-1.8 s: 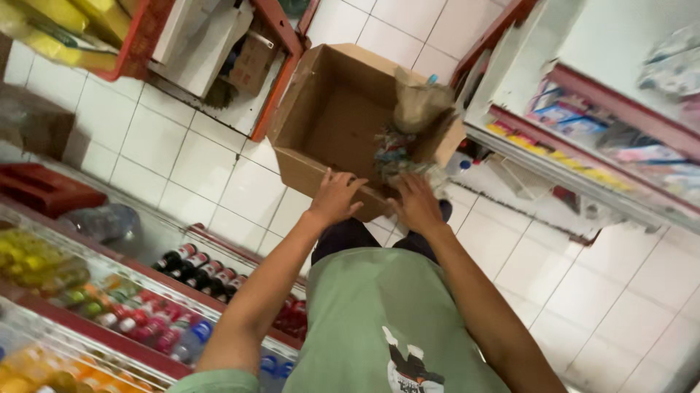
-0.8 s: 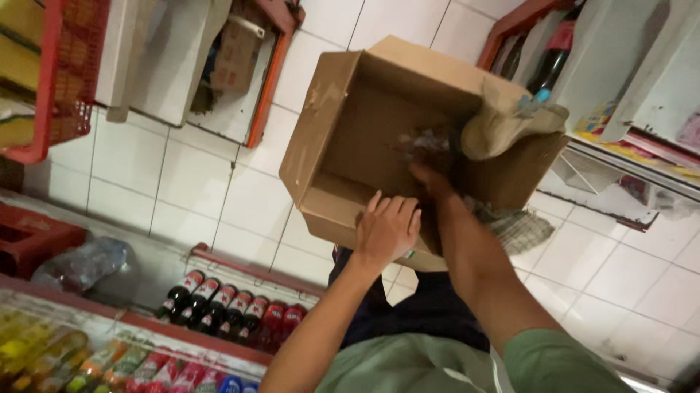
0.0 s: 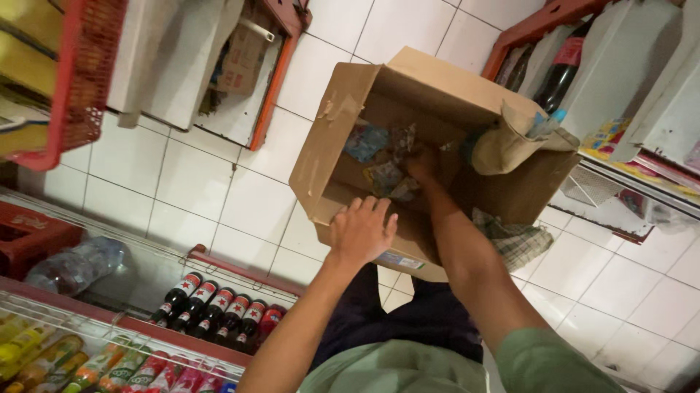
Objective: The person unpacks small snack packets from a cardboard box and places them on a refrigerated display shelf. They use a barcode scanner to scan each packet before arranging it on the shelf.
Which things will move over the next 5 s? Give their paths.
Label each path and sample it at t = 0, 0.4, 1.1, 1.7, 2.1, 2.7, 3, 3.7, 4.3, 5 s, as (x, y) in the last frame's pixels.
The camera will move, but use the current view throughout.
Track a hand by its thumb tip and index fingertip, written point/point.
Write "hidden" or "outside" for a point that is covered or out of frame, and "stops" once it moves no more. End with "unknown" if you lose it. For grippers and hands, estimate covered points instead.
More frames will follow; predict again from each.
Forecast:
red-topped clear jelly packet: (404, 140) (473, 311) hidden hidden hidden hidden hidden hidden hidden hidden
yellow and green jelly packet: (388, 178) (375, 185) (407, 264) (484, 390) (483, 356) outside outside outside outside outside
checkered cloth: (516, 242) (516, 242) (516, 242) (516, 242) (492, 262) (499, 346) (505, 370) (460, 357) outside outside
left hand: (395, 218)/(385, 206) (400, 216)/(390, 204) (365, 217)/(346, 193) (425, 290)/(445, 280) (435, 273)/(439, 268) (412, 301)/(426, 299) (390, 314)/(413, 299) (371, 324)/(409, 291) (535, 283)/(569, 275) (632, 320)/(623, 335)
right hand: (399, 161)/(407, 153) (386, 186)/(387, 175) (425, 218)/(429, 212) (465, 298)/(454, 287) (493, 275)/(522, 267) (458, 362)/(483, 353) (414, 383)/(456, 381) (453, 368)/(483, 343) outside/(596, 386) outside

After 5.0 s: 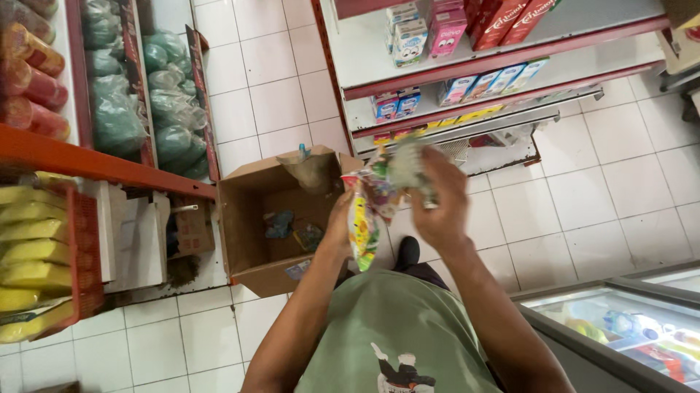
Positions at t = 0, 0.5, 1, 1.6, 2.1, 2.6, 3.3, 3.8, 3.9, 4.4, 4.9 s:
red-topped clear jelly packet: (377, 191) (375, 179) (330, 194) (335, 209) (392, 187) (455, 162) (578, 88) outside outside outside outside
yellow and green jelly packet: (362, 227) (350, 211) (322, 224) (327, 240) (375, 225) (423, 229) (510, 150) (584, 64) (570, 56) (546, 39) (545, 40)
checkered cloth: (410, 169) (433, 179) (378, 198) (367, 199) (350, 198) stops
left hand: (357, 185)/(367, 195) (341, 176)/(350, 194) (307, 208)/(322, 198) (313, 219)/(329, 213) (356, 189)/(370, 201) (436, 181)/(426, 183) (533, 93)/(530, 82) (600, 27)/outside (589, 20)/outside outside outside
right hand: (414, 189)/(421, 162) (447, 189)/(450, 171) (389, 215)/(394, 199) (381, 216)/(386, 191) (401, 193)/(406, 189) (466, 181)/(466, 168) (569, 121)/(607, 93) outside outside outside outside

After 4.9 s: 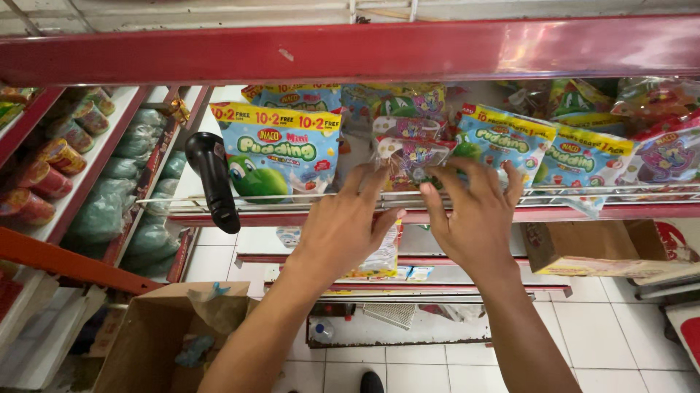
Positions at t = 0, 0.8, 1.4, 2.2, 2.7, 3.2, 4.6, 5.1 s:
red-topped clear jelly packet: (413, 162) (408, 125) (408, 125) (408, 125) (408, 125) (408, 125) hidden hidden
yellow and green jelly packet: (380, 253) (404, 261) (419, 236) (409, 157) (415, 160) (411, 161) hidden hidden
blue pudding packet with yellow strip: (213, 368) (213, 368) (213, 368) hidden hidden hidden (261, 351) (276, 347)
left hand: (402, 212)/(387, 164) (380, 264)/(371, 212) (395, 247)/(389, 210) (391, 189)/(387, 170) (395, 194)/(383, 187) (395, 199)/(391, 165) (223, 367)/(222, 372) (219, 353)/(215, 352)
right hand: (426, 189)/(433, 175) (441, 258)/(445, 254) (441, 240)/(466, 212) (426, 186)/(434, 181) (423, 185)/(437, 186) (421, 194)/(434, 183) (257, 353)/(258, 339) (267, 343)/(271, 332)

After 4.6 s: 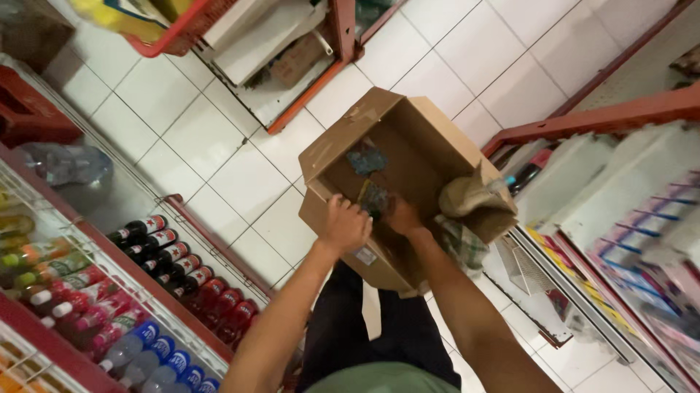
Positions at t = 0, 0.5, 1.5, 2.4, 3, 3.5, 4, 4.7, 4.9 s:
blue pudding packet with red-white label: (366, 159) (366, 159) (404, 172) (431, 219) (416, 204) (413, 228) (366, 207) (413, 232) (457, 275)
blue pudding packet with yellow strip: (374, 198) (372, 186) (401, 190) (432, 241) (459, 286) (432, 316) (415, 252) (462, 285) (529, 354)
checkered cloth: (464, 245) (464, 245) (464, 245) (473, 257) (473, 239) (464, 261) (425, 252) (475, 265) (478, 271)
left hand: (371, 219)/(363, 218) (378, 205)/(370, 197) (388, 201)/(367, 171) (428, 235)/(428, 234) (410, 228)/(411, 230) (389, 235)/(417, 225) (380, 212)/(405, 212) (421, 239)/(440, 251) (469, 272)/(484, 301)
right hand: (381, 208)/(387, 193) (378, 190)/(385, 181) (403, 197)/(402, 190) (437, 286)/(462, 281) (484, 289)/(497, 261) (479, 314)/(478, 285) (425, 309)/(426, 278) (465, 279)/(482, 259) (482, 316)/(517, 281)

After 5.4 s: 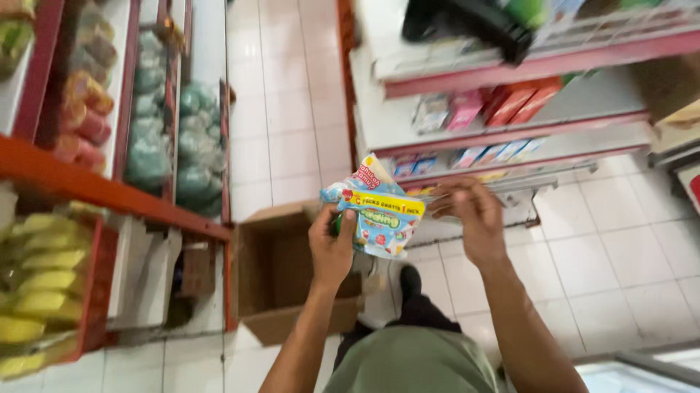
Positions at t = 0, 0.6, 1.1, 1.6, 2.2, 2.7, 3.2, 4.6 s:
blue pudding packet with red-white label: (359, 183) (423, 117) (348, 177) (288, 232) (286, 249) (309, 241) (298, 239) (308, 257)
blue pudding packet with yellow strip: (383, 222) (456, 156) (402, 185) (329, 235) (336, 221) (330, 228) (324, 235) (316, 240)
black barcode scanner: (468, 22) (455, 43) (386, 136) (372, 195) (377, 202) (364, 248) (364, 220) (377, 243)
left hand: (352, 214)/(353, 211) (423, 146)/(418, 151) (367, 187)/(367, 192) (307, 253)/(307, 253) (345, 270)/(303, 256) (317, 257)/(325, 269) (301, 261)/(311, 257) (303, 247)/(310, 249)
right hand: (459, 193)/(446, 181) (512, 66)/(498, 41) (481, 131)/(466, 114) (371, 233)/(354, 209) (357, 227)/(362, 209) (334, 266)/(331, 245) (340, 244)/(346, 227) (382, 259)/(374, 239)

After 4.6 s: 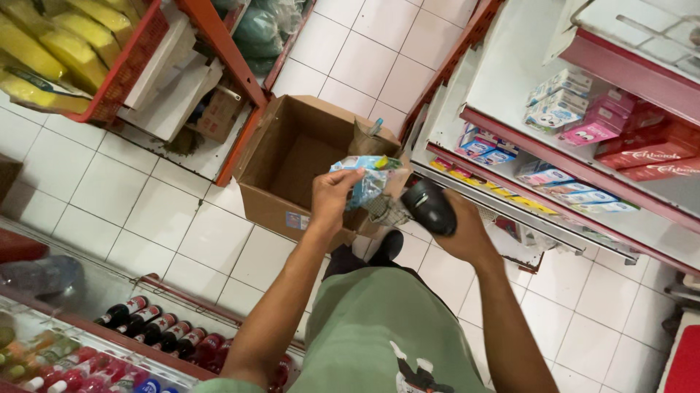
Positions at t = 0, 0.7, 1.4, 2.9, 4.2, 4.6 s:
blue pudding packet with red-white label: (359, 183) (372, 192) (374, 221) (382, 232) (460, 191) (488, 207)
blue pudding packet with yellow strip: (375, 172) (387, 179) (377, 192) (403, 201) (486, 144) (525, 164)
black barcode scanner: (430, 207) (414, 214) (456, 190) (449, 213) (601, 52) (647, 44)
left hand: (360, 172)/(365, 177) (383, 179)/(385, 185) (368, 193)/(362, 198) (401, 192)/(403, 187) (473, 119)/(475, 114) (503, 164)/(509, 148)
right hand: (428, 224)/(433, 202) (427, 231)/(416, 204) (432, 205)/(437, 184) (431, 226)/(438, 213) (605, 79)/(666, 68) (553, 163)/(582, 150)

